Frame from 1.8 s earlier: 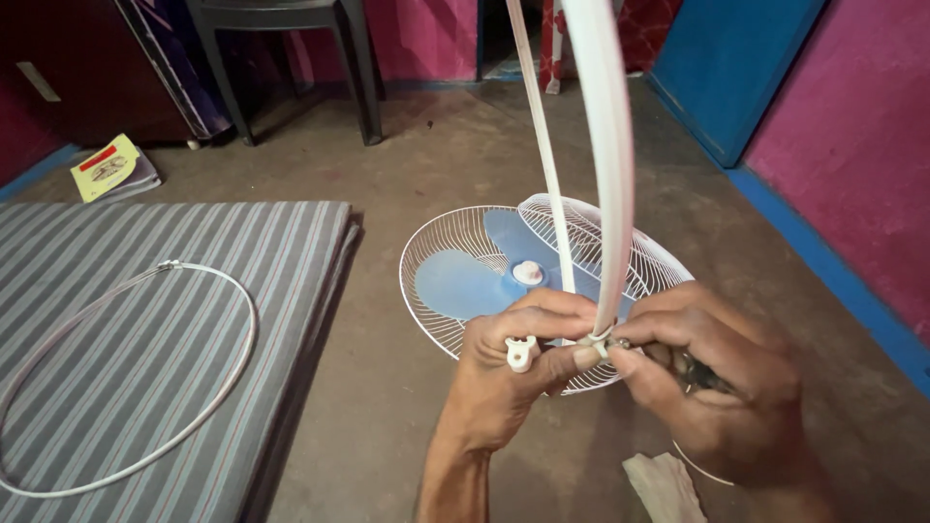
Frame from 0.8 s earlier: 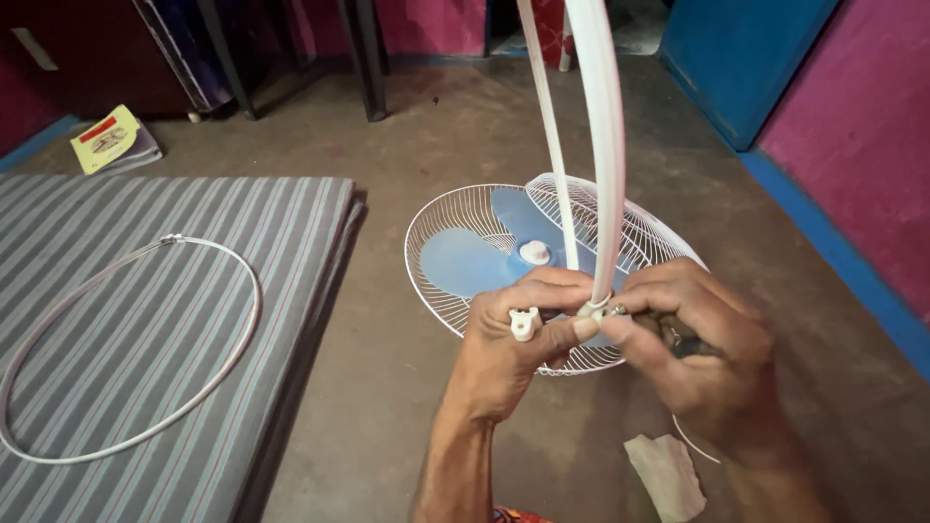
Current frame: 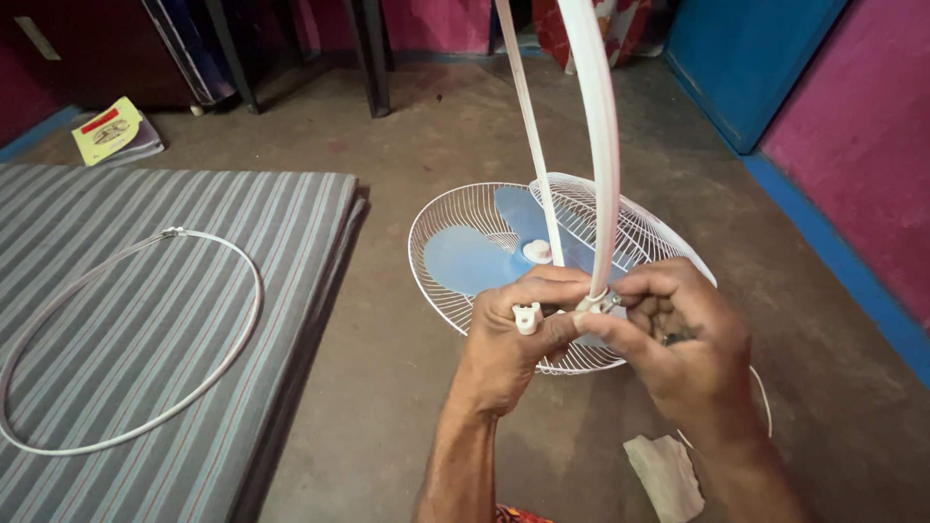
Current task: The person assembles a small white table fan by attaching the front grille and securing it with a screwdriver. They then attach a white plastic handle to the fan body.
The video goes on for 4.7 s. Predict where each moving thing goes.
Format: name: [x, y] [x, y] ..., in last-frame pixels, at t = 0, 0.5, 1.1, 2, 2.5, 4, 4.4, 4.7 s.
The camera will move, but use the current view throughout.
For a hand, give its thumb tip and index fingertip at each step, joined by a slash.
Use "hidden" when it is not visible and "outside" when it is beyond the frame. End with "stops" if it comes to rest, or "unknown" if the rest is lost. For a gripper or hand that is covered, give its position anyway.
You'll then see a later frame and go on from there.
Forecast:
long metal screw: [613, 301] [614, 301] [600, 292] [604, 293] [605, 294] [570, 280] [560, 265] [561, 268]
left hand: [587, 318]/[592, 289] [588, 319]/[591, 292] [585, 314]/[588, 286] [586, 315]/[590, 286] [583, 315]/[588, 284] [551, 284]/[547, 264] [542, 268]/[542, 256] [542, 269]/[542, 256]
right hand: [602, 312]/[620, 301] [599, 303]/[618, 299] [610, 302]/[613, 295] [613, 304]/[609, 293] [611, 307]/[610, 292] [577, 277]/[589, 305] [578, 280]/[570, 258] [573, 261]/[586, 286]

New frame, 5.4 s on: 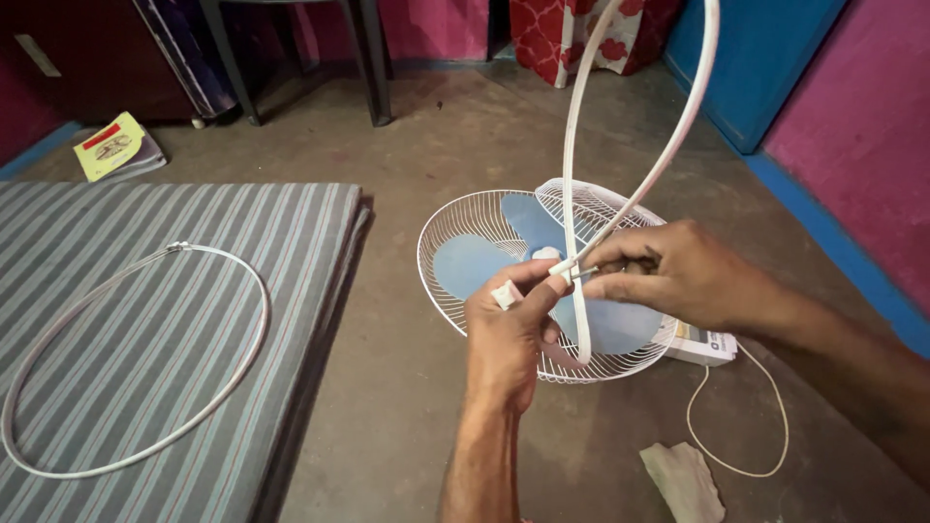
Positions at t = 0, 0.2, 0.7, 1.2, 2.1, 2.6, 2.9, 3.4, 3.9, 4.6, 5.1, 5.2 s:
white plastic grille rim band: [631, 182] [632, 182] [641, 183] [632, 182] [618, 172] [598, 175] [601, 176] [604, 180] [600, 179] [596, 178] [587, 177] [581, 177]
long metal screw: [584, 273] [579, 275] [584, 276] [579, 272] [572, 269] stops
left hand: [560, 278]/[558, 261] [559, 280]/[557, 265] [563, 280]/[563, 265] [555, 277]/[545, 262] [556, 277]/[554, 269] [555, 279]/[551, 273] [553, 280]/[551, 275] [551, 283]/[551, 277] [553, 281]/[553, 277] [559, 285]/[560, 283] stops
right hand: [595, 278]/[588, 276] [594, 272]/[594, 285] [595, 278]/[589, 277] [595, 274]/[585, 262] [573, 251]/[584, 275] [576, 256]/[600, 286] [587, 265]/[608, 289] [580, 262]/[603, 284] [577, 260]/[579, 266] [569, 262]/[562, 257] [571, 263]/[568, 260] [580, 260]/[597, 274]

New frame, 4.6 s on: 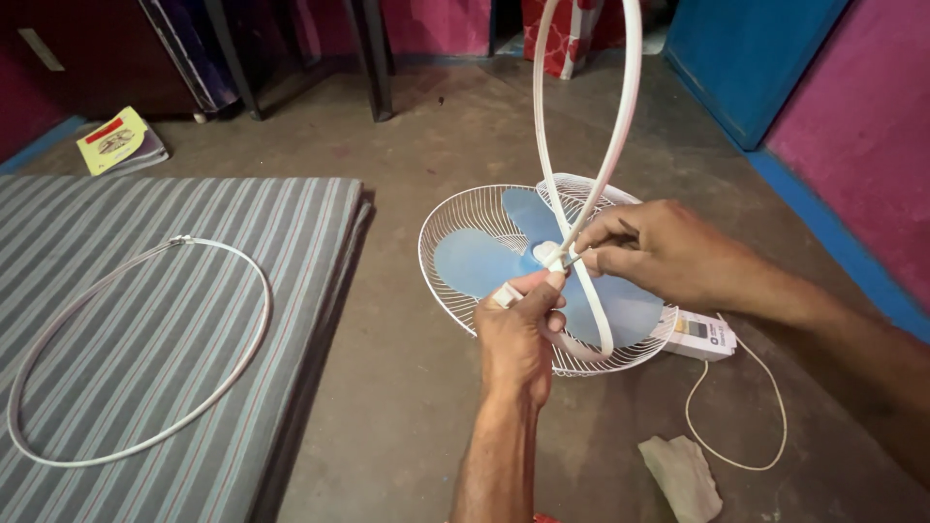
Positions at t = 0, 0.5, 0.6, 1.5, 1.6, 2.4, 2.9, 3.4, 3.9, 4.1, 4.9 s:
white plastic grille rim band: [591, 171] [582, 171] [577, 171] [570, 172] [567, 170] [560, 170] [466, 216] [472, 211] [455, 171] [440, 213] [435, 218]
long metal screw: [574, 260] [569, 259] [570, 258] [565, 263] [570, 261] [574, 247] [542, 289] [590, 281] [624, 287] [626, 283] [611, 283]
left hand: [556, 278]/[556, 276] [555, 281]/[555, 280] [553, 280]/[556, 279] [555, 283]/[556, 282] [555, 284]/[558, 283] [550, 283]/[556, 281] [562, 302]/[562, 279] [565, 286]/[564, 279] [588, 295]/[588, 291] [587, 292]/[586, 284] [569, 288]/[560, 268]
right hand: [564, 254]/[558, 249] [566, 255]/[563, 253] [576, 253]/[593, 267] [570, 256]/[573, 254] [574, 246]/[596, 264] [598, 245]/[586, 236] [555, 281]/[545, 272] [597, 287]/[587, 272] [622, 297]/[610, 294] [622, 296]/[609, 294] [611, 300]/[600, 300]

